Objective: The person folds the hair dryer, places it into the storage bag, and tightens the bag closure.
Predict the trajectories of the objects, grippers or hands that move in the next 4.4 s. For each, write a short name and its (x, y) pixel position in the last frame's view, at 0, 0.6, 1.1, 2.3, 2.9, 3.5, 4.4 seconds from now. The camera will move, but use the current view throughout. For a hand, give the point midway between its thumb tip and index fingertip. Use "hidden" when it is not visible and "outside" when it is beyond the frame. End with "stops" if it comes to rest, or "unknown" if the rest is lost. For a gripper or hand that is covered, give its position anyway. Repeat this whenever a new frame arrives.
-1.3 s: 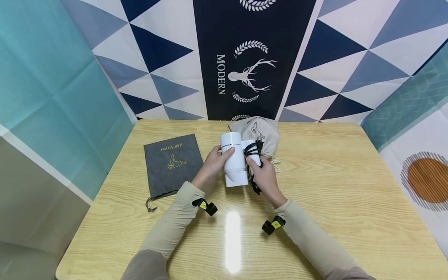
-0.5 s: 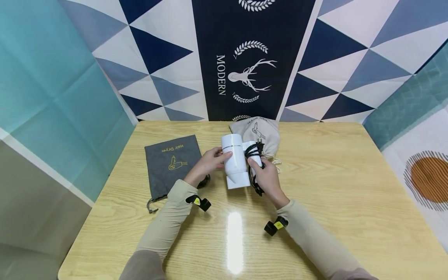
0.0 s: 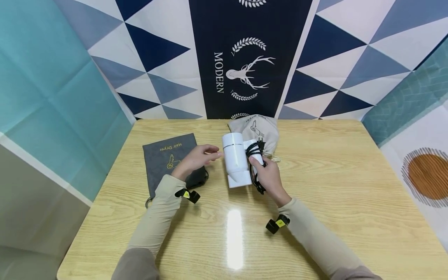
dark gray drawstring bag: (172, 163) (172, 163) (172, 163) (173, 162) (174, 162) (176, 162) (185, 160)
left hand: (227, 151) (216, 158) (203, 176) (195, 186) (196, 182) (200, 171) (211, 150)

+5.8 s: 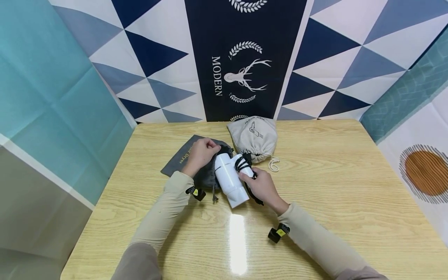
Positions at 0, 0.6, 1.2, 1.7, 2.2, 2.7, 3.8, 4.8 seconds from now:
dark gray drawstring bag: (197, 163) (198, 164) (200, 161) (203, 161) (204, 160) (206, 160) stops
left hand: (225, 148) (227, 148) (233, 149) (236, 149) (238, 148) (239, 149) (234, 163) (226, 169)

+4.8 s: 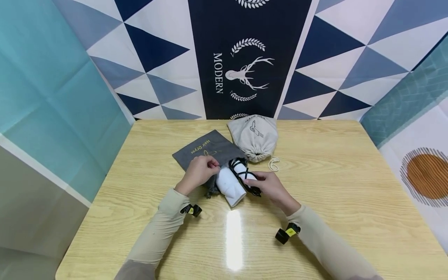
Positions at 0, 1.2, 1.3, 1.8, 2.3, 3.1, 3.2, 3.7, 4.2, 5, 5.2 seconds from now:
left hand: (226, 168) (233, 163) (234, 161) (238, 163) (239, 166) (235, 167) (235, 168) (233, 170) (233, 173) (233, 176) (229, 174)
right hand: (253, 179) (246, 172) (245, 171) (242, 170) (235, 164) (245, 172) (246, 173) (250, 171) (248, 171) (251, 167) (250, 166)

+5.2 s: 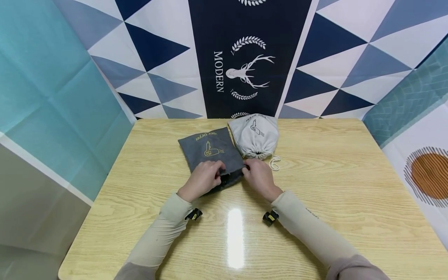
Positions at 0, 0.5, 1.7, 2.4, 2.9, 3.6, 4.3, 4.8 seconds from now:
white hair dryer with black cord: hidden (221, 177) (221, 177) (221, 177) (220, 171) (215, 156) (217, 165) (218, 179)
dark gray drawstring bag: (213, 156) (213, 156) (214, 156) (215, 157) (216, 155) (217, 154) (217, 160) (216, 165)
left hand: (230, 173) (218, 168) (202, 178) (207, 178) (204, 171) (195, 149) (189, 169) (181, 171)
right hand: (251, 165) (253, 165) (255, 167) (252, 163) (253, 157) (253, 142) (257, 157) (271, 161)

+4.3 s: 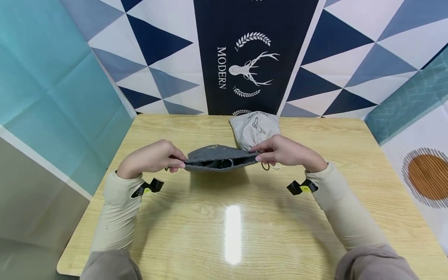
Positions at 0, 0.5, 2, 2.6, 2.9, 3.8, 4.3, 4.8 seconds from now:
white hair dryer with black cord: (220, 163) (221, 177) hidden hidden hidden hidden hidden hidden
dark gray drawstring bag: (219, 158) (218, 163) (218, 148) stops
left hand: (191, 167) (183, 168) (159, 143) (152, 139) (155, 134) (158, 138) (161, 145) (162, 150)
right hand: (259, 156) (274, 160) (305, 149) (318, 141) (319, 135) (306, 144) (307, 147) (302, 149)

